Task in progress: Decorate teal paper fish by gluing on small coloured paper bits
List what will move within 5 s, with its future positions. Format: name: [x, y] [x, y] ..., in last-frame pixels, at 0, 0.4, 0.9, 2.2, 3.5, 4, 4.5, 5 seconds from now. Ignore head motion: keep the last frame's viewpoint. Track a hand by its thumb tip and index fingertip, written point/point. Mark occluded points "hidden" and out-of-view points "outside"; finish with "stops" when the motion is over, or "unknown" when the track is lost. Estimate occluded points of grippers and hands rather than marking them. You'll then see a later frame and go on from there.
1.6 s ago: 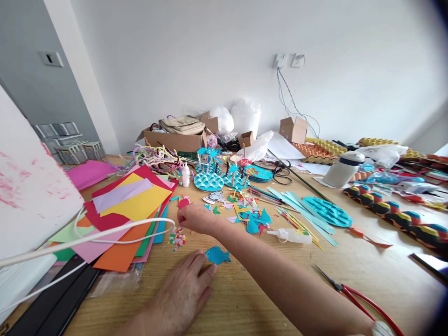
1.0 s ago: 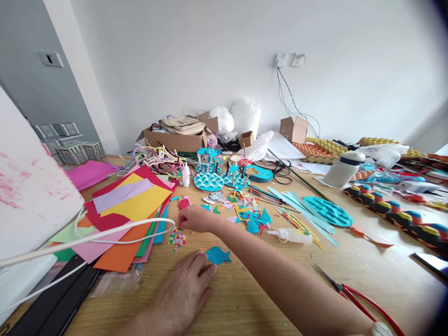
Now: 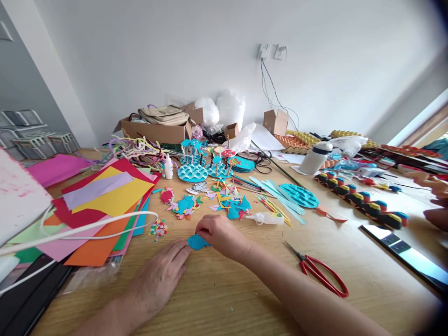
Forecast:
right hand: [201, 231]/[197, 235] [197, 237]/[198, 239] [197, 238]/[199, 240] [222, 236]/[222, 243] [197, 225]/[196, 224] [201, 223]/[199, 223] [200, 226]/[197, 225] [195, 238]/[193, 236]

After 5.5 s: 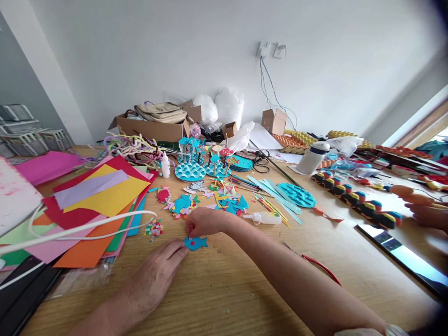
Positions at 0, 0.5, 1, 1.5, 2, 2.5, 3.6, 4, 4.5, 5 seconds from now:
right hand: [192, 237]/[190, 238] [192, 239]/[191, 237] [191, 234]/[189, 237] [194, 236]/[191, 235] [193, 235]/[191, 236] [194, 236]/[191, 237] [194, 236]/[192, 237] [194, 237]/[191, 238] [194, 235]/[192, 236] [222, 212]/[219, 217]

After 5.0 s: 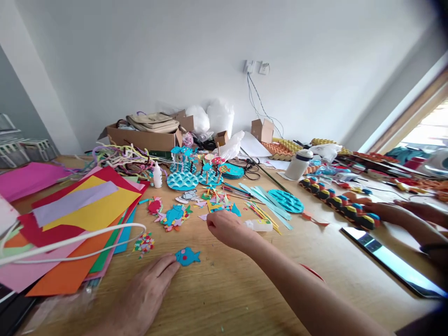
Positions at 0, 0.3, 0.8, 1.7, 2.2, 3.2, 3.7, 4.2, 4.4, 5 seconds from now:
thin wooden stick: hidden hidden hidden [237, 221] [220, 215] [201, 228] [201, 228] [206, 224] [206, 223] [209, 223]
left hand: [158, 276]/[181, 264] [149, 281]/[180, 267] [149, 278]/[184, 261] [160, 273]/[180, 264] [159, 276]/[184, 266] [175, 280]/[189, 267] [174, 280]/[188, 268] stops
right hand: [214, 222]/[212, 227] [265, 206]/[262, 209] [250, 202]/[251, 197] [238, 223]/[235, 223] [212, 219]/[216, 231] [190, 240]/[191, 249] [191, 238]/[190, 247] [198, 225]/[200, 235] stops

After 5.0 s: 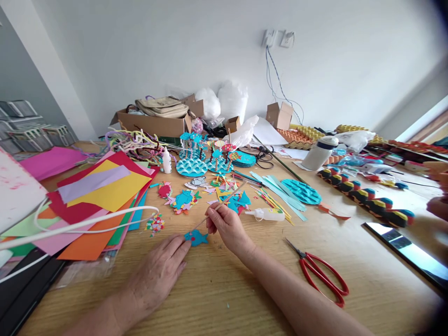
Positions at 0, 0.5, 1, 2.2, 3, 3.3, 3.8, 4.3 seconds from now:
thin wooden stick: [218, 208] [220, 208] [220, 208] [217, 211] [230, 212] [235, 210] stops
left hand: [180, 258]/[193, 244] [180, 257]/[193, 244] [180, 257]/[193, 246] [181, 256]/[191, 249] [174, 244]/[187, 239] [158, 219]/[165, 218] [145, 221]/[150, 225] [147, 220]/[150, 224]
right hand: [207, 208]/[208, 217] [208, 210]/[209, 220] [208, 212]/[208, 223] [203, 219]/[203, 229] [212, 214]/[208, 224] [216, 212]/[213, 223] stops

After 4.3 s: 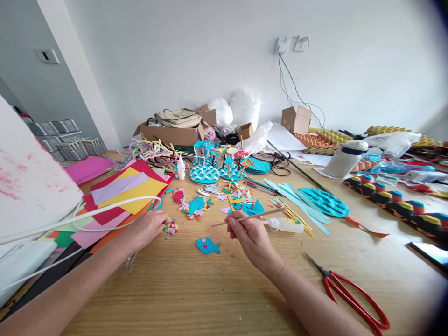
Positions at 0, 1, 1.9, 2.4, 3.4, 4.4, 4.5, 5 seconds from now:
thin wooden stick: [249, 217] [246, 217] [245, 218] [245, 218] [246, 205] [208, 230] [209, 230] [209, 234]
tiny green paper bit: hidden hidden hidden hidden [165, 219] [192, 224] [192, 224] [191, 229]
left hand: [163, 224]/[165, 228] [162, 221]/[162, 222] [161, 220]/[163, 221] [161, 220]/[162, 221] [164, 219]/[165, 221] [182, 227]/[194, 231] [182, 229]/[195, 232] [184, 230]/[192, 229]
right hand: [230, 219]/[226, 230] [229, 220]/[228, 233] [229, 221]/[228, 234] [228, 221]/[228, 234] [234, 210]/[234, 224] [191, 225]/[197, 229] stops

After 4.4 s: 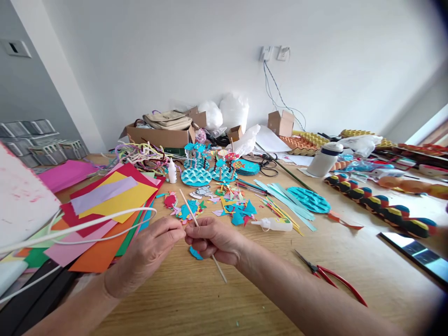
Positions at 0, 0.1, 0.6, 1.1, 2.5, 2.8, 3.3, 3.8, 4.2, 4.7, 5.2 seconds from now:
teal paper fish: [196, 253] [196, 253] [196, 253] [196, 253] [207, 251] stops
thin wooden stick: [203, 235] [204, 236] [204, 239] [197, 220] [225, 217] [224, 218] [223, 220] [222, 222] [220, 224] [223, 223] [218, 228]
left hand: [176, 235]/[188, 237] [176, 237]/[189, 239] [177, 238]/[186, 236] [190, 236]/[188, 241] [191, 249]/[190, 256] [191, 249]/[190, 256] [187, 252]/[191, 255] [188, 249]/[192, 255] stops
right hand: [185, 232]/[191, 235] [186, 234]/[192, 236] [185, 235]/[192, 238] [195, 232]/[197, 238] [214, 220]/[219, 233] [215, 220]/[217, 232] [212, 224]/[214, 235] [209, 230]/[210, 240] [207, 234]/[208, 245] [208, 233]/[209, 244] [205, 236]/[205, 247]

